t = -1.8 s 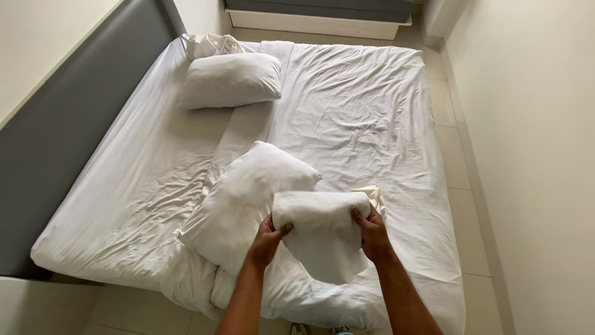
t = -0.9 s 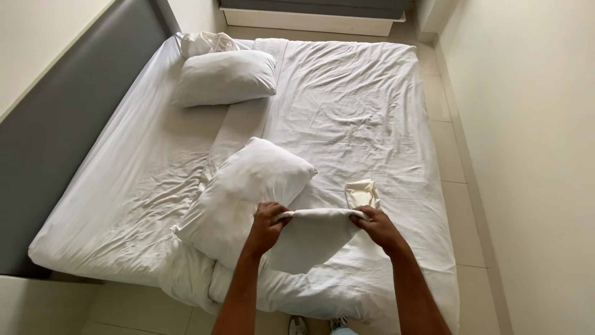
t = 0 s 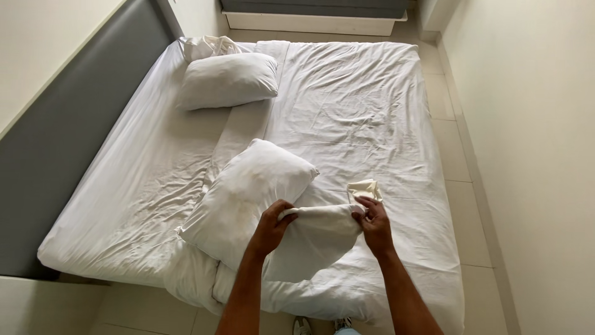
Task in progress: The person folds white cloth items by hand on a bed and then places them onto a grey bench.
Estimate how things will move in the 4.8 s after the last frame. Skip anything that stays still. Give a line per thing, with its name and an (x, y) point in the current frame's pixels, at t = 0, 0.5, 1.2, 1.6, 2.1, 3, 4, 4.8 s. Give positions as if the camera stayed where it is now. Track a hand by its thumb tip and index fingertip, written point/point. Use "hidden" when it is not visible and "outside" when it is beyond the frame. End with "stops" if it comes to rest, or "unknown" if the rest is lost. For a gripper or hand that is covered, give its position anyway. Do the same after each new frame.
white pillowcase: (314, 236) (314, 237) (334, 238) (321, 233) (320, 236) (322, 242) (307, 250) (308, 255)
left hand: (297, 215)/(296, 216) (293, 215)/(292, 213) (311, 236)/(305, 218) (294, 211)/(294, 211) (304, 238)/(289, 208) (291, 224)/(297, 224) (301, 216)/(299, 216) (286, 222)/(284, 220)
right hand: (353, 213)/(356, 197) (352, 217)/(351, 211) (362, 199)/(362, 193) (364, 199)/(370, 189) (355, 217)/(359, 197) (353, 217)/(353, 211) (346, 223)/(336, 223) (336, 225)/(337, 224)

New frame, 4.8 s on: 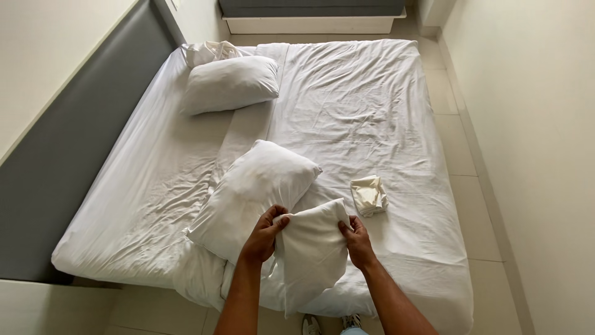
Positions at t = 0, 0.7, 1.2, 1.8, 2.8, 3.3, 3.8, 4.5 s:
white pillowcase: (311, 249) (310, 257) (322, 239) (320, 242) (313, 255) (331, 239) (358, 217) (364, 206)
left hand: (288, 217)/(287, 216) (279, 215)/(280, 214) (300, 243)/(287, 222) (299, 252)/(296, 219) (312, 237)/(314, 231) (307, 235)/(313, 225) (356, 225)/(348, 206) (366, 226)/(354, 212)
right hand: (338, 219)/(340, 218) (331, 231)/(329, 230) (350, 217)/(351, 210) (342, 240)/(348, 221) (318, 267)/(321, 246) (329, 244)/(340, 221) (363, 234)/(371, 204) (367, 222)/(371, 209)

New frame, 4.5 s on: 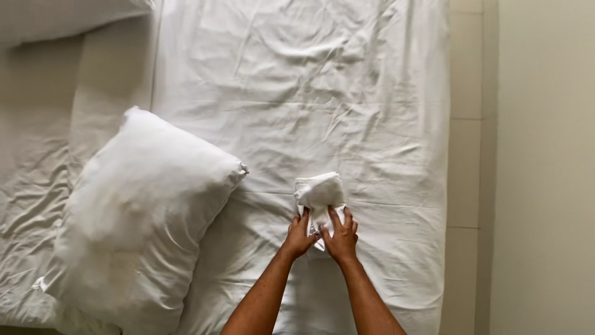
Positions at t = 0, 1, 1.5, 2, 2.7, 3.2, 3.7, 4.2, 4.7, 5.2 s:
white pillowcase: (320, 203) (299, 292) outside outside (547, 276) (593, 31) outside outside outside outside
left hand: (320, 237)/(305, 209) (287, 298)/(301, 264) outside (365, 318)/(377, 280) (483, 253)/(479, 235) (519, 11)/(538, 21) outside outside outside outside
right hand: (322, 230)/(329, 208) (335, 267)/(330, 234) outside outside outside outside outside outside outside outside

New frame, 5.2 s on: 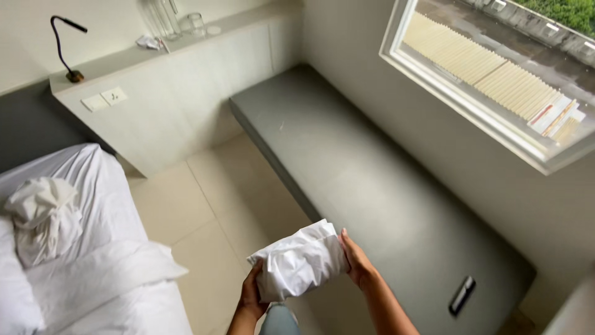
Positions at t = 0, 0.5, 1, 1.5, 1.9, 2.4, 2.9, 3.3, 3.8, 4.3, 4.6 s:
white pillowcase: (299, 261) (280, 172) (284, 120) (293, 117) (296, 121) (303, 118) hidden hidden hidden hidden hidden
crumpled off-white cloth: (45, 219) (45, 219) (45, 219) (45, 219) (45, 219) (45, 219) (45, 219) (45, 219) (45, 219) (45, 219) (57, 215)
left hand: (262, 259)/(279, 257) (257, 182)/(260, 186) (267, 130)/(271, 130) (281, 125)/(281, 127) (281, 136)/(279, 144) (251, 176)/(249, 180) (218, 262)/(221, 266) (212, 290)/(218, 292) (148, 289)/(153, 289) (91, 283)/(96, 280) (96, 248)/(98, 247)
right hand: (344, 230)/(332, 238) (307, 162)/(299, 154) (304, 117)/(301, 112) (309, 115)/(310, 109) (305, 121)/(314, 109) (280, 162)/(276, 159) (247, 190)/(245, 193) (200, 209)/(199, 212) (127, 208)/(127, 211) (92, 218)/(86, 220) (90, 224)/(93, 225)

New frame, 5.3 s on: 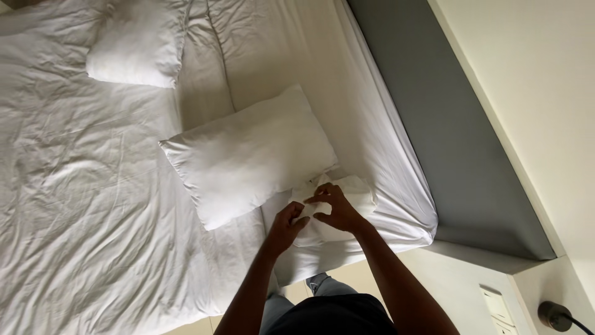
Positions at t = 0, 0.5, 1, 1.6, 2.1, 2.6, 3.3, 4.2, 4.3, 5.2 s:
crumpled off-white cloth: (333, 207) (310, 224) (308, 233) (307, 221) (300, 230) (310, 226) (311, 222) (282, 228) (279, 226) (282, 218)
left hand: (306, 216)/(304, 213) (285, 210)/(286, 214) (288, 214)/(291, 213) (277, 200)/(277, 201) (281, 195)/(281, 193) (276, 203)/(268, 185) (259, 205)/(261, 191) (249, 226)/(248, 213) (238, 216)/(238, 212) (229, 209)/(231, 197)
right hand: (315, 214)/(307, 196) (315, 205)/(317, 212) (306, 215)/(303, 213) (324, 191)/(320, 186) (291, 208)/(289, 209) (273, 228)/(275, 221) (276, 215)/(277, 211) (284, 201)/(277, 200) (287, 197)/(280, 195) (303, 181)/(311, 183)

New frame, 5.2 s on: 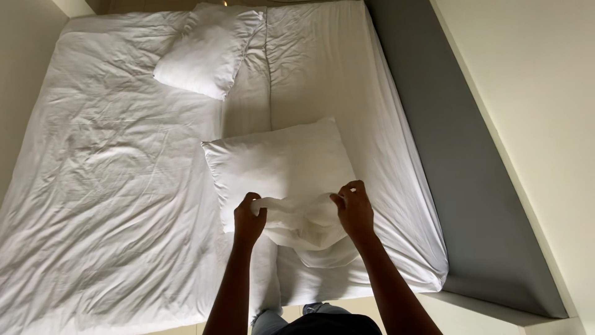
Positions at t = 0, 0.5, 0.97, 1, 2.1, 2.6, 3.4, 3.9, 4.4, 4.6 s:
crumpled off-white cloth: (307, 228) (307, 225) (319, 243) (318, 243) (310, 232) (312, 235) (307, 238) (315, 241) (317, 240) (319, 240)
left hand: (258, 211)/(262, 200) (262, 223)/(260, 215) (303, 226)/(312, 211) (303, 226)/(312, 211) (225, 233)/(229, 228) (221, 235)/(229, 229) (225, 232)/(231, 226) (278, 216)/(280, 212) (274, 213)/(281, 210) (271, 210)/(275, 208)
right hand: (333, 197)/(340, 201) (341, 196)/(338, 193) (313, 223)/(309, 212) (314, 221)/(310, 213) (372, 215)/(367, 205) (377, 218)/(375, 210) (379, 219)/(371, 214) (300, 218)/(298, 205) (291, 214)/(287, 213) (287, 217)/(283, 216)

